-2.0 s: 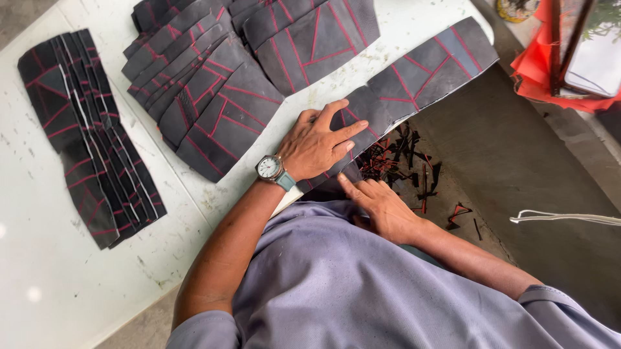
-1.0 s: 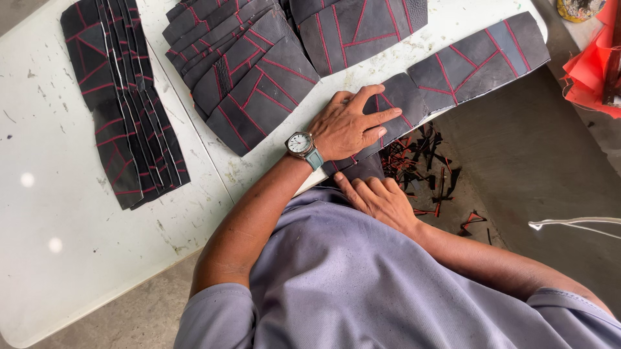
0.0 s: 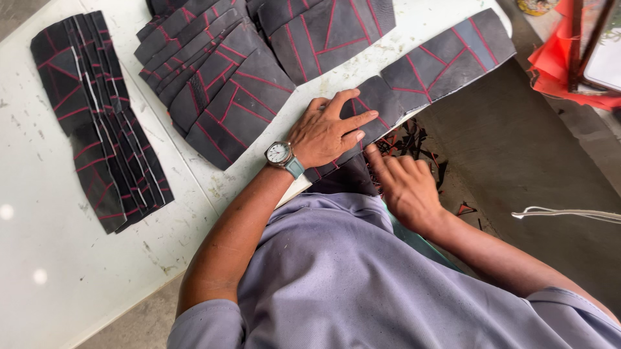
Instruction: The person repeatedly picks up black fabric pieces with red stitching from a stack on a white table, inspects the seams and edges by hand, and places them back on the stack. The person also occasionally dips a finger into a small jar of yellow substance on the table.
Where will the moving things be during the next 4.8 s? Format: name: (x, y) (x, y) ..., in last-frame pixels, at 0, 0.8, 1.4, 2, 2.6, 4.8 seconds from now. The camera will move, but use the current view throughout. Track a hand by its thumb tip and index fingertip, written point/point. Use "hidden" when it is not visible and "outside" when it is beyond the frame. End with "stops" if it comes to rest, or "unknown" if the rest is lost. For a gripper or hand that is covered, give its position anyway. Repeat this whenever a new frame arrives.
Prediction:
black fabric piece with red stitching: (394, 93) (394, 92) (388, 92) (82, 39) outside (41, 139)
black fabric piece with red stitching: (284, 74) (284, 74) (284, 74) (284, 74) (284, 74) (263, 54)
left hand: (359, 137)/(375, 116) (357, 136)/(372, 114) (343, 126)/(325, 97) outside outside (255, 136)/(229, 97)
right hand: (388, 182)/(372, 146) (400, 160)/(389, 129) (404, 168)/(388, 148) (428, 130)/(423, 116) (422, 134)/(417, 121) (449, 66)/(454, 43)

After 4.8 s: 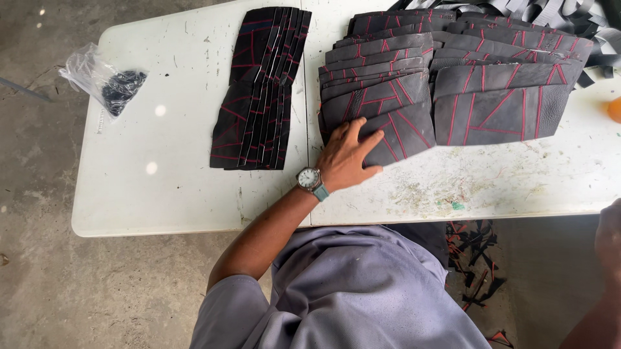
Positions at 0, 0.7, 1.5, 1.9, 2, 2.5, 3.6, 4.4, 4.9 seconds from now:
black fabric piece with red stitching: (432, 119) (459, 167) (479, 184) (485, 180) (479, 179) (475, 186) (478, 189) (481, 190) (493, 185)
left hand: (379, 172)/(380, 133) (400, 210)/(407, 173) (410, 226)/(427, 189) (417, 229)/(438, 188) (420, 229)/(445, 190) (418, 227)/(449, 201) (420, 231)/(449, 205) (421, 232)/(451, 206) (433, 224)/(462, 199)
right hand: (586, 213)/(604, 197) outside outside outside outside (582, 251)/outside (529, 258)/(539, 211) (493, 253)/(506, 213) outside

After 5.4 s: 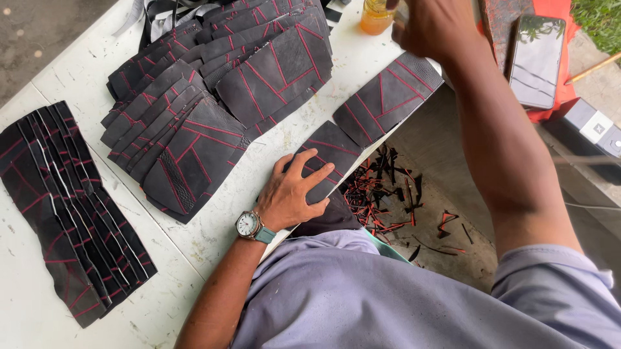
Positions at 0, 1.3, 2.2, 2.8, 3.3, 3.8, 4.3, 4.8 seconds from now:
black fabric piece with red stitching: (346, 135) (357, 128) (359, 117) (358, 116) (362, 116) stops
left hand: (325, 202)/(331, 168) (327, 179)/(336, 161) (328, 172)/(335, 152) (327, 170)/(333, 149) (330, 172)/(337, 150) stops
right hand: (398, 24)/(396, 7) (362, 212)/(337, 186) (392, 26)/outside (403, 181)/(380, 113) (368, 236)/(341, 182) (352, 234)/(329, 193) (334, 236)/(313, 209) (357, 216)/(333, 189)

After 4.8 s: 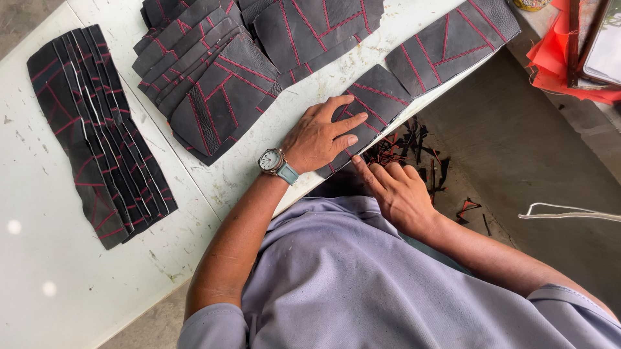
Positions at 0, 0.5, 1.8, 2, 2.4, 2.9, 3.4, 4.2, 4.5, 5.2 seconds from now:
black fabric piece with red stitching: (398, 80) (398, 81) outside outside (14, 138) (36, 146) (43, 148) (16, 149) (18, 148) (59, 158)
left hand: (354, 140)/(365, 117) (354, 140)/(365, 115) outside outside outside (38, 201)/(26, 193) (61, 203)/(47, 197) (33, 204)/outside (34, 204)/outside (172, 139)/(124, 105)
right hand: (376, 188)/(354, 157) (393, 172)/(376, 138) (431, 112)/(438, 83) (429, 113)/(437, 84) (422, 113)/(428, 82) (417, 113)/(418, 88) (412, 114)/(412, 92) (414, 111)/(409, 94) (411, 111)/(407, 95) outside

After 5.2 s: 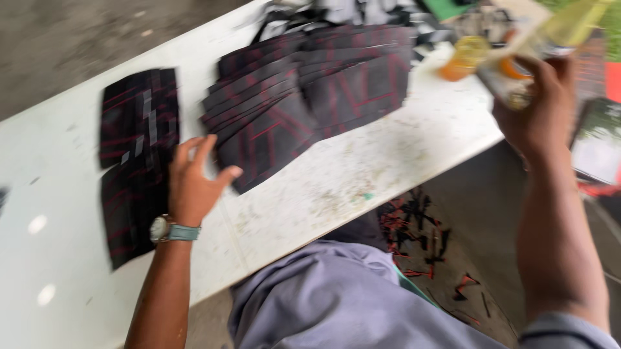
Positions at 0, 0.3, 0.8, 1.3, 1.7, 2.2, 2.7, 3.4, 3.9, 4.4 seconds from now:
black fabric piece with red stitching: (310, 114) (319, 109) (374, 154) (411, 158) (414, 162) (409, 165) (400, 168) (400, 168) (415, 160) (425, 154)
left hand: (235, 172)/(210, 138) (289, 162)/(287, 118) (343, 212)/(345, 169) (381, 219)/(380, 171) (413, 173)/(428, 160) (413, 176)/(428, 163) (414, 175)/(428, 163) (414, 174)/(428, 161) (380, 214)/(394, 181) (391, 205)/(406, 173)
right hand: (499, 101)/(520, 68) (473, 89)/(474, 60) (480, 85)/(482, 59) (517, 149)/(532, 107) (493, 196)/(507, 145) (482, 202)/(499, 152) (460, 217)/(459, 172) (432, 225)/(421, 184) unknown

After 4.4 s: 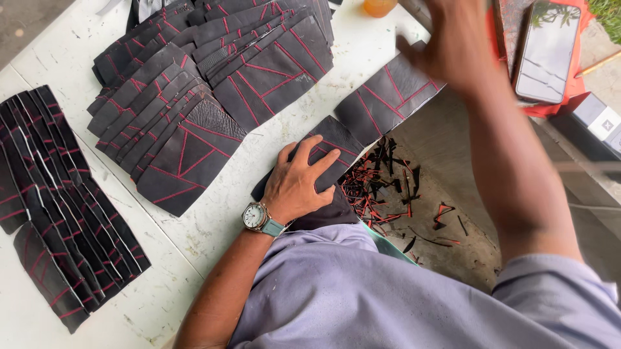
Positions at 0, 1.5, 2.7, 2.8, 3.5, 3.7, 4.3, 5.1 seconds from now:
black fabric piece with red stitching: (347, 131) (360, 129) (361, 128) (361, 128) (350, 130) (346, 123) (346, 124) (198, 144)
left hand: (332, 188)/(337, 150) (334, 165)/(348, 151) (336, 164)/(348, 150) (336, 165)/(348, 149) (328, 167)/(335, 146) (315, 157)/(300, 127) (315, 158)/(300, 128) (135, 161)/(115, 122)
right hand: (408, 40)/outside (332, 234)/(311, 212) (328, 238)/(303, 216) (331, 238)/(306, 215) (336, 236)/(312, 214) (363, 215)/(338, 194) (408, 162)/(398, 122) (425, 134)/(426, 110)

